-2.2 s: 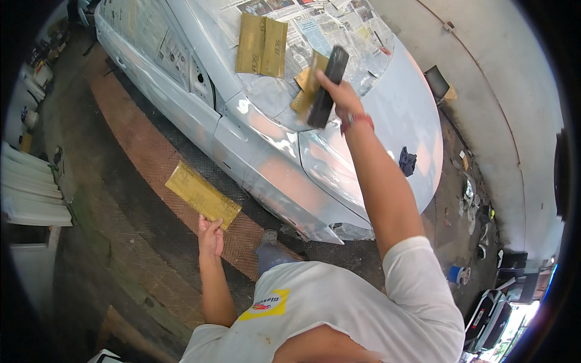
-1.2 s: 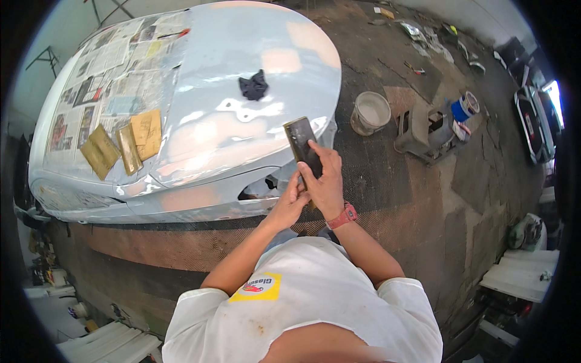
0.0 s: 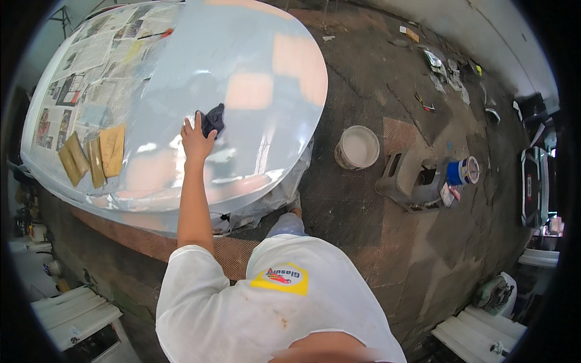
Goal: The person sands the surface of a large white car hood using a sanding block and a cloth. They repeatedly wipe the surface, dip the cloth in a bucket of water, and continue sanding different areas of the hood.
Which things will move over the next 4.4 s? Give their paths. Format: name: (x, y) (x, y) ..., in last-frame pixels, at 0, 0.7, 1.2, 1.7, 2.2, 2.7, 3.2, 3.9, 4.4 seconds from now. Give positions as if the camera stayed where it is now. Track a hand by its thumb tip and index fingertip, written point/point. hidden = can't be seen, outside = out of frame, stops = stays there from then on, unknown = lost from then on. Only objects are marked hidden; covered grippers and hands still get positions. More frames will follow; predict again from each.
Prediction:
black sanding block: (375, 225) (400, 210) (331, 88) (296, 69) stops
yellow sandpaper sheet: hidden hidden hidden (286, 61) (299, 71) stops
dark blue cloth: (212, 120) (243, 137) (259, 242) (243, 278) (340, 135) (369, 169) (346, 163) (343, 153) (395, 113)
left hand: (215, 132)/(198, 113) (247, 147)/(247, 137) (252, 234)/(247, 232) (226, 270)/(227, 265) (330, 114)/(323, 116) (295, 133)/(271, 101) (276, 137)/(250, 110) (285, 143)/(262, 114) (311, 128)/(283, 102)
right hand: (365, 283)/(368, 282) (398, 204)/(404, 199) (327, 95)/(334, 87) (288, 73)/(296, 64) (344, 115)/(339, 112) (370, 156)/(376, 159) (348, 159)/(348, 151) (349, 144)/(348, 148) (401, 95)/(388, 95)

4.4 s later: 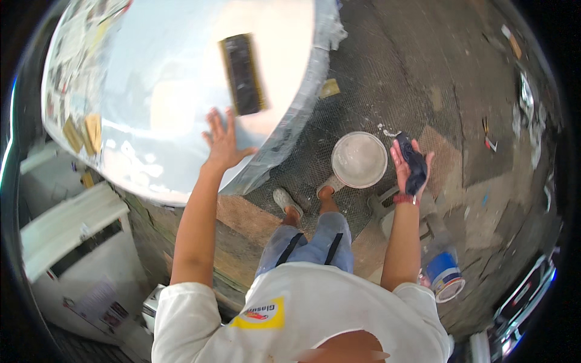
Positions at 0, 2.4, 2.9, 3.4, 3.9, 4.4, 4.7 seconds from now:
dark blue cloth: (412, 165) (163, 65) stops
right hand: (433, 152)/(412, 139) (396, 257)/(403, 255) (392, 258)/(401, 254) (374, 268)/(385, 265) (388, 236)/(401, 228) (394, 237)/(410, 227) (389, 239)/(403, 228)

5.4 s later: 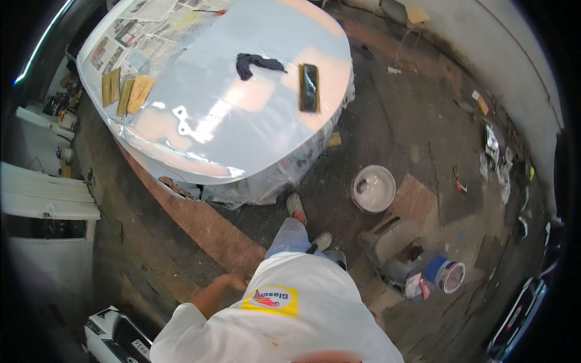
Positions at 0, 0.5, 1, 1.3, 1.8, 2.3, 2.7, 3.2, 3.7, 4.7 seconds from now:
left hand: (252, 291)/(253, 284) (263, 294)/(262, 288) (260, 281)/(260, 274) (256, 280)/(257, 273) (246, 299)/(249, 287) (241, 325)/(242, 316) (211, 293)/(211, 289) (207, 301)/(209, 300) (196, 292)/(198, 290) (201, 248)/(198, 242)
right hand: (365, 304)/(368, 304) (385, 260)/(386, 259) (372, 278)/(374, 278) (366, 270)/(371, 267) (354, 241)/(363, 231) (356, 290)/(361, 289) (353, 300)/(359, 298) (330, 293)/(342, 284) (320, 303)/(333, 295) (341, 299)/(349, 298)

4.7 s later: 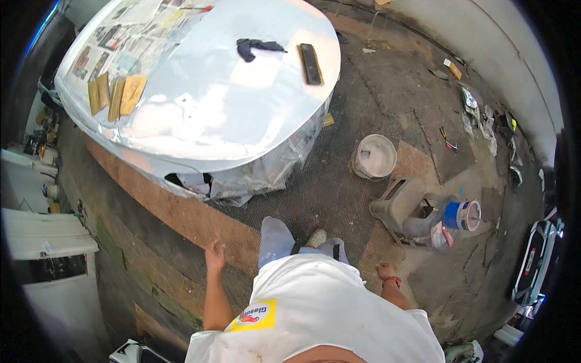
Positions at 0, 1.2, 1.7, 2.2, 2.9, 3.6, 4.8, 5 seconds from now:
black sanding block: (310, 64) (310, 64) (302, 70) (302, 56) (301, 57) (308, 44) (323, 64) (333, 55)
yellow sandpaper sheet: (310, 64) (310, 64) (300, 69) (300, 56) (298, 56) (306, 42) (321, 63) (331, 53)
dark blue cloth: (256, 47) (277, 46) (251, 49) (248, 60) (250, 59) (290, 41) (274, 54) (276, 53)
left hand: (222, 246)/(216, 241) (277, 48)/(277, 41) (256, 54)/(258, 48) (258, 69)/(258, 59) (256, 66)/(257, 57) (295, 47)/(293, 40) (287, 65)/(283, 54) (289, 64)/(285, 53)
right hand: (375, 265)/(381, 263) (326, 124)/(334, 117) (301, 82)/(302, 67) (307, 67)/(306, 54) (307, 66)/(303, 53) (308, 57)/(308, 43) (320, 72)/(325, 60) (328, 57)/(336, 51)

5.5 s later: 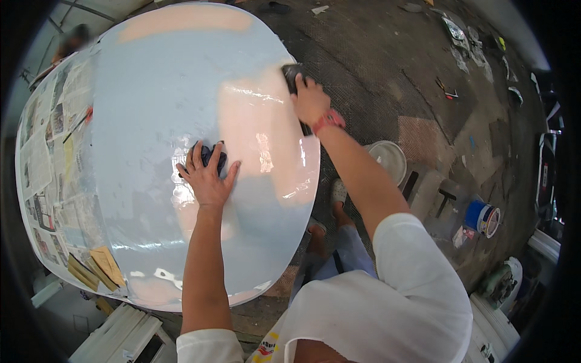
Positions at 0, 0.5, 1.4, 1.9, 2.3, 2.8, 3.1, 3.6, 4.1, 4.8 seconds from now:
black sanding block: (299, 95) (309, 111) (280, 104) (268, 100) (254, 147) (246, 146) (248, 155) (261, 148) (271, 117) (272, 160)
yellow sandpaper sheet: (296, 93) (306, 111) (277, 103) (265, 99) (252, 147) (244, 146) (246, 155) (259, 147) (268, 116) (271, 160)
dark blue cloth: (209, 158) (208, 158) (207, 161) (208, 160) (206, 163) (203, 162) (203, 161) (204, 162) (208, 160) (199, 165)
left hand: (236, 163)/(220, 145) (236, 163)/(220, 146) (235, 164)/(218, 147) (227, 161)/(219, 146) (222, 165)/(216, 151) (221, 164)/(216, 158) (221, 163)/(217, 159) (222, 163)/(216, 156) (221, 162)/(216, 155) (218, 167)/(206, 146)
right hand: (293, 96)/(301, 75) (304, 115)/(311, 92) (276, 106)/(279, 83) (264, 102)/(268, 76) (265, 161)/(253, 133) (256, 158)/(245, 130) (251, 162)/(245, 133) (261, 152)/(261, 122) (264, 118)/(270, 92) (394, 205)/(398, 193)

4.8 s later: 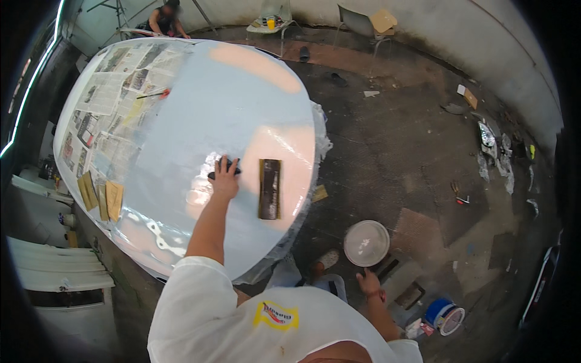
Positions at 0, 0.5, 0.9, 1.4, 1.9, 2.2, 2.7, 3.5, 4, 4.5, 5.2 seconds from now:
black sanding block: (270, 189) (270, 189) (270, 189) (270, 189) (270, 189) (270, 189) (272, 188) (278, 181) (279, 180) (294, 188) (301, 152)
yellow sandpaper sheet: (270, 189) (270, 189) (270, 189) (270, 189) (270, 189) (270, 189) (271, 190) (277, 183) (279, 180) (292, 191) (299, 154)
dark blue cloth: (226, 169) (227, 149) (228, 142) (236, 138) (314, 167) (362, 187) (262, 124) (218, 152) (216, 154) (237, 148) (220, 163)
left hand: (237, 178)/(237, 159) (230, 150)/(227, 142) (235, 143)/(228, 135) (243, 138)/(234, 133) (362, 218)/(359, 224) (358, 197)/(353, 193) (275, 181)/(280, 206) (275, 183)/(270, 200) (272, 187)/(271, 206) (288, 195)/(288, 211) (300, 152)/(297, 165)
right hand: (356, 274)/(365, 267) (392, 296)/(396, 294) (414, 217)/(419, 215) (434, 155)/(434, 144) (407, 62)/(409, 63) (323, 57)/(315, 57) (256, 133)/(261, 134) (229, 158)/(211, 161) (228, 160)/(210, 163) (244, 152)/(239, 152) (233, 168)/(217, 173)

